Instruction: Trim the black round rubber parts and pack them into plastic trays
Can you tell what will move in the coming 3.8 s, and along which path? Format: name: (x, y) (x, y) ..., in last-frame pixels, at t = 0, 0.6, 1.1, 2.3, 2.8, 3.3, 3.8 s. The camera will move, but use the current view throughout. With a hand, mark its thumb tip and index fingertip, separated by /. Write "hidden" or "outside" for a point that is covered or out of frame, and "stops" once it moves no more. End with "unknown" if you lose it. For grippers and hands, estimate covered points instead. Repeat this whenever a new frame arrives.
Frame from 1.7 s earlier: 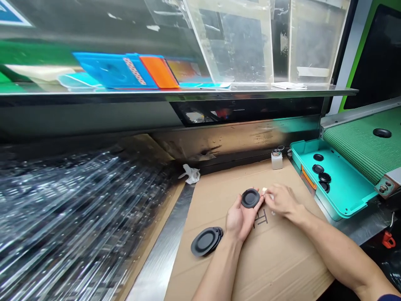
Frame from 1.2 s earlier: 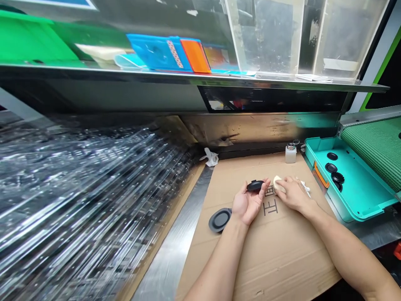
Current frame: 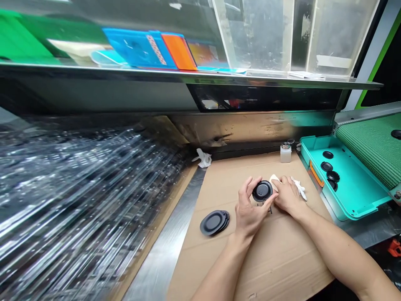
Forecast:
black round rubber part: (263, 191) (262, 204) (212, 221) hidden hidden hidden hidden
orange air blow gun: (395, 248) hidden hidden outside outside outside outside
left hand: (267, 191)/(251, 178) (263, 192)/(259, 195) (224, 225)/(217, 207) unknown
right hand: (273, 188)/(272, 183) (272, 188)/(274, 185) (273, 188)/(274, 186) (394, 247)/(390, 242) outside outside outside

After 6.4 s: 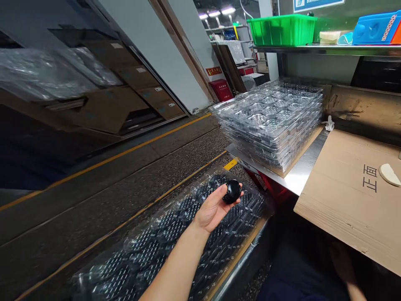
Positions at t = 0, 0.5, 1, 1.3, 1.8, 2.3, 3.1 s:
stack of black round rubber parts: (232, 191) (250, 213) (253, 208) (253, 208) (215, 173) (222, 177) (233, 186)
left hand: (229, 186)/(236, 182) (233, 210)/(256, 195) (237, 205)/(256, 188) (239, 205)/(257, 190) (221, 176)/(214, 170) (230, 179)/(223, 172) (241, 187)/(235, 180)

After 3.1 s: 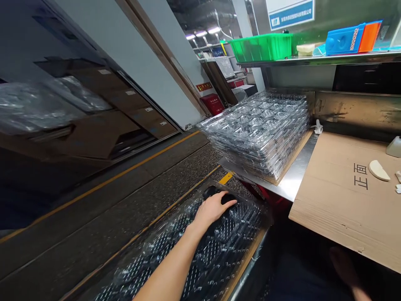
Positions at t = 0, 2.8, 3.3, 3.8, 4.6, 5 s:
cream half-round sponge: (378, 171) hidden (393, 164) (385, 152) (389, 157) (382, 155)
black round rubber part: hidden outside (365, 161) (361, 164) (359, 164) (360, 166)
left hand: (236, 199)/(229, 192) outside (371, 157)/(366, 159) (358, 159)/(362, 161) (357, 158)/(361, 159) (360, 160)/(365, 161)

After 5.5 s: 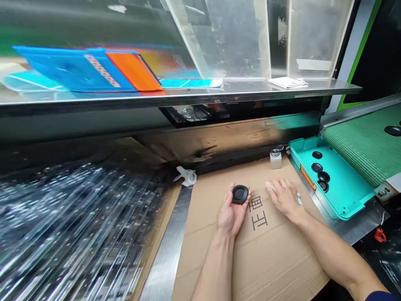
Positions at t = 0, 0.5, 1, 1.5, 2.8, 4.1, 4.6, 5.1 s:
cream half-round sponge: (269, 186) (270, 192) (270, 192) (270, 192) (270, 192) hidden (271, 189) (256, 200)
small white cloth: (299, 199) (290, 201) (285, 177) (261, 198) (265, 203) (263, 197) (295, 189) (295, 189)
black round rubber part: (240, 194) (243, 200) (253, 201) (261, 209) (265, 212) (267, 208) (254, 196) (260, 195)
left hand: (234, 190)/(240, 183) (234, 195)/(249, 193) (243, 190)/(259, 193) (256, 189)/(269, 204) (260, 191)/(270, 210) (259, 193)/(272, 201) (246, 191)/(256, 186) (253, 193)/(262, 189)
right hand: (271, 188)/(272, 182) (286, 188)/(291, 190) (283, 181)/(283, 181) (264, 200)/(265, 203) (266, 201)/(270, 208) (265, 194)/(263, 196) (271, 195)/(269, 189) (259, 201)/(256, 192)

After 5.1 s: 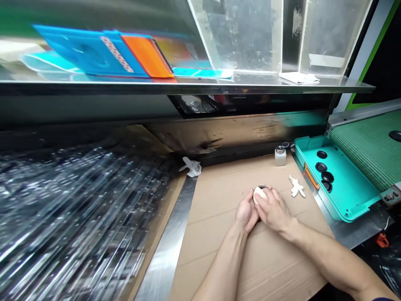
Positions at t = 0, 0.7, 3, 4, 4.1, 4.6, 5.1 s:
cream half-round sponge: (259, 194) (275, 185) hidden (256, 193) (264, 181) (268, 186) (259, 199)
black round rubber part: (262, 190) (249, 188) (224, 190) stops
black round rubber part: (328, 176) (328, 176) (301, 171) (262, 188) (259, 191) stops
left hand: (255, 188)/(264, 185) (261, 189)/(240, 177) (302, 167)/(297, 159) (256, 188)/(262, 179) (257, 188)/(265, 181) (257, 188)/(264, 183) (258, 188)/(264, 186)
right hand: (261, 196)/(259, 186) (272, 191)/(272, 188) (271, 192)/(272, 182) (259, 195)/(256, 185) (262, 193)/(259, 183) (269, 191)/(269, 174) (267, 193)/(261, 191)

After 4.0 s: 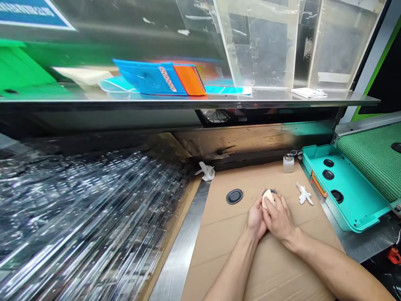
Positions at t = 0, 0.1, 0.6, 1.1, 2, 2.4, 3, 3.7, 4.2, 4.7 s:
cream half-round sponge: (268, 198) (275, 187) (280, 192) (272, 204) (274, 195) (281, 197) stops
small white cloth: (305, 195) (305, 195) (305, 195) (305, 195) (305, 195) (300, 186) (275, 199) (276, 203) stops
black round rubber part: (271, 195) (268, 197) (271, 198) (271, 198) (269, 198) (257, 199) (265, 206) (274, 216) stops
left hand: (266, 194)/(272, 186) (266, 194)/(274, 188) (267, 194)/(273, 189) (267, 194)/(273, 193) (265, 195)/(271, 193) (250, 192)/(260, 186) (259, 196)/(274, 202) (274, 197)/(278, 224) stops
right hand: (268, 201)/(265, 191) (271, 200)/(268, 190) (277, 198)/(278, 182) (276, 199)/(271, 197) (274, 197)/(275, 191) (297, 185)/(300, 183) (276, 198)/(274, 201) (278, 207)/(280, 211) stops

